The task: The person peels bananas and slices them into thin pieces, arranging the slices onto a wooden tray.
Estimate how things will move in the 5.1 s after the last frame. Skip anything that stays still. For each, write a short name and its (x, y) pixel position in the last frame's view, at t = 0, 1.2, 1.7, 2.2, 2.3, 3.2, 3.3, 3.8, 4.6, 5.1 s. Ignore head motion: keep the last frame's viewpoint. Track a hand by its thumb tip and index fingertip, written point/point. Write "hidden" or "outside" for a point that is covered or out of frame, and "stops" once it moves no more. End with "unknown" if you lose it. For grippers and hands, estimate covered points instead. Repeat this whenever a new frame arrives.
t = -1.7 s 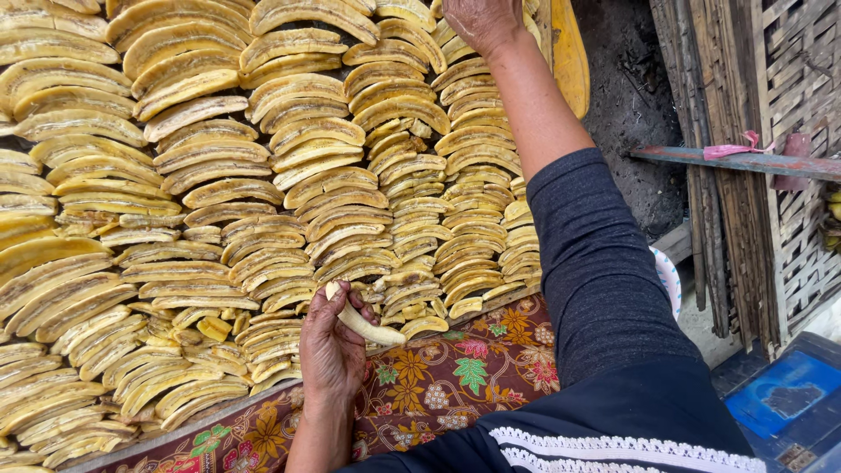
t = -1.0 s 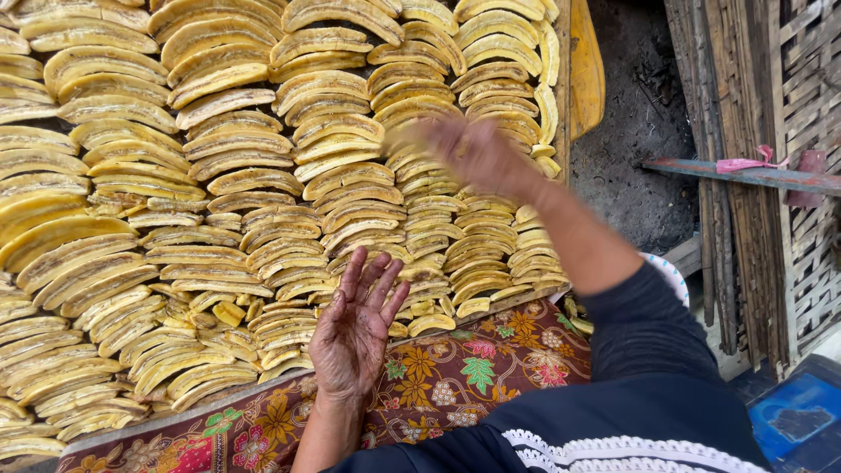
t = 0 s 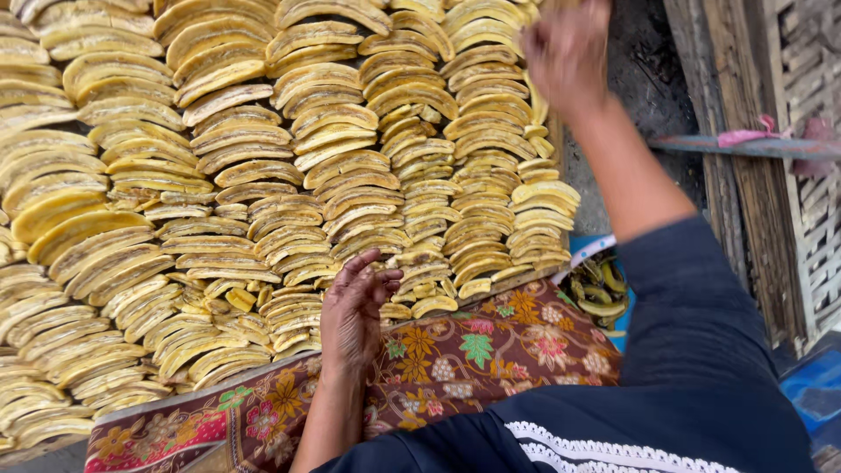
black-handled knife: hidden (483, 261) (485, 252) (478, 276) (479, 276) (593, 298) (623, 315) (570, 290) (653, 409) (592, 415)
ripe banana: hidden hidden hidden hidden hidden hidden hidden (575, 276) (650, 432) (643, 449)
left hand: (369, 269)/(376, 245) (363, 335)/(353, 315) (367, 338)/(355, 324) (376, 335)/(361, 316) (375, 334)/(361, 319) (513, 365)/(515, 338) (572, 379)/(577, 353) (178, 372)/(148, 343) (636, 454)/(674, 436) outside/(625, 444)
right hand: (525, 71)/(542, 81) (521, 271)/(529, 261) (492, 258)/(508, 257) (493, 261)/(493, 264) (492, 262)/(494, 265) (577, 312)/(589, 306) (601, 326)/(609, 321) (566, 294)/(577, 291) (650, 441)/(630, 405) (628, 421)/(602, 403)

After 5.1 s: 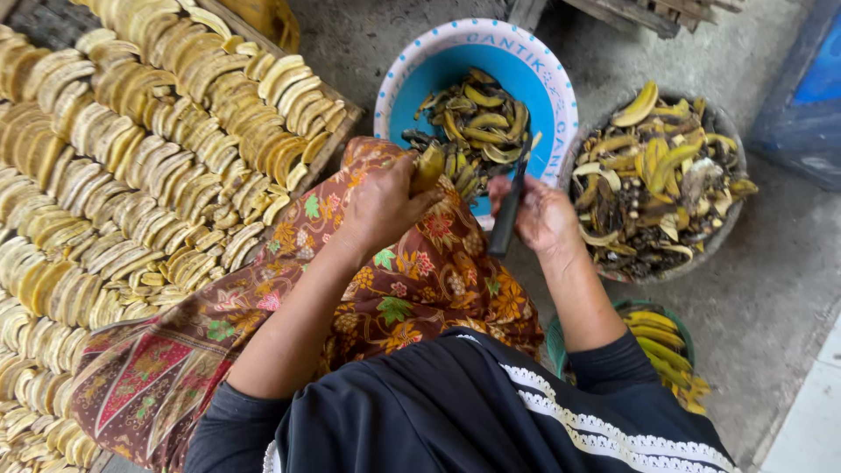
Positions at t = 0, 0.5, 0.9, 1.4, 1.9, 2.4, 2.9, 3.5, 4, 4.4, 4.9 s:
black-handled knife: (513, 194) (533, 155) (470, 160) (443, 156) (455, 151) (463, 164) (521, 167) (410, 212) (414, 210) (407, 197) (413, 177)
ripe banana: (428, 168) (442, 180) (453, 177) (443, 177) (447, 175) (436, 176) (315, 120) (405, 155) (404, 163) (395, 159) (384, 163)
left hand: (440, 197)/(413, 176) (449, 206)/(428, 180) (437, 194)/(433, 158) (424, 203)/(424, 159) (426, 200)/(423, 155) (416, 184)/(420, 147) (348, 132)/(330, 97) (393, 137)/(416, 142) (394, 142)/(410, 147) (386, 140)/(399, 146) (380, 150)/(386, 149)
right hand: (533, 171)/(498, 175) (521, 199)/(514, 186) (473, 215)/(481, 169) (460, 214)/(472, 168) (465, 206)/(467, 165) (473, 192)/(465, 165) (525, 172)/(514, 159) (437, 240)/(452, 193) (434, 235)/(440, 193) (431, 227)/(432, 191) (436, 223)/(427, 191)

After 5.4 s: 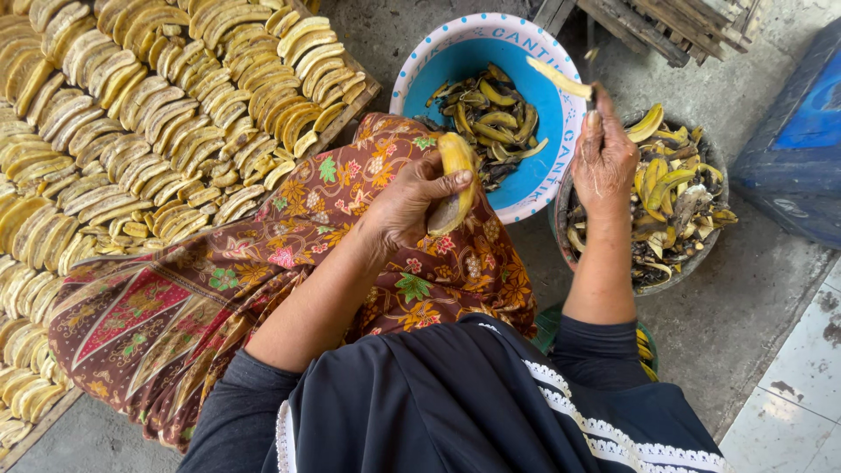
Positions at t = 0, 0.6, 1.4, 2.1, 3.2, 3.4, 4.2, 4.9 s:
black-handled knife: (591, 95) (503, 145) (547, 146) (591, 127) (527, 176) (610, 203) (475, 195) (464, 196)
ripe banana: (456, 177) (465, 156) (473, 161) (471, 170) (460, 169) (451, 166) (437, 161) (441, 158)
left hand: (465, 171)/(471, 155) (462, 152)/(454, 119) (488, 181)/(468, 134) (484, 202)/(488, 137) (451, 174)/(475, 137) (438, 145)/(469, 129) (446, 164)/(461, 132) (450, 156)/(454, 137)
right hand: (586, 119)/(590, 92) (479, 176)/(485, 171) (503, 181)/(504, 177) (528, 176)/(528, 170) (498, 223)/(507, 223) (533, 247)/(543, 240) (468, 241)/(478, 244) (457, 226)/(461, 202)

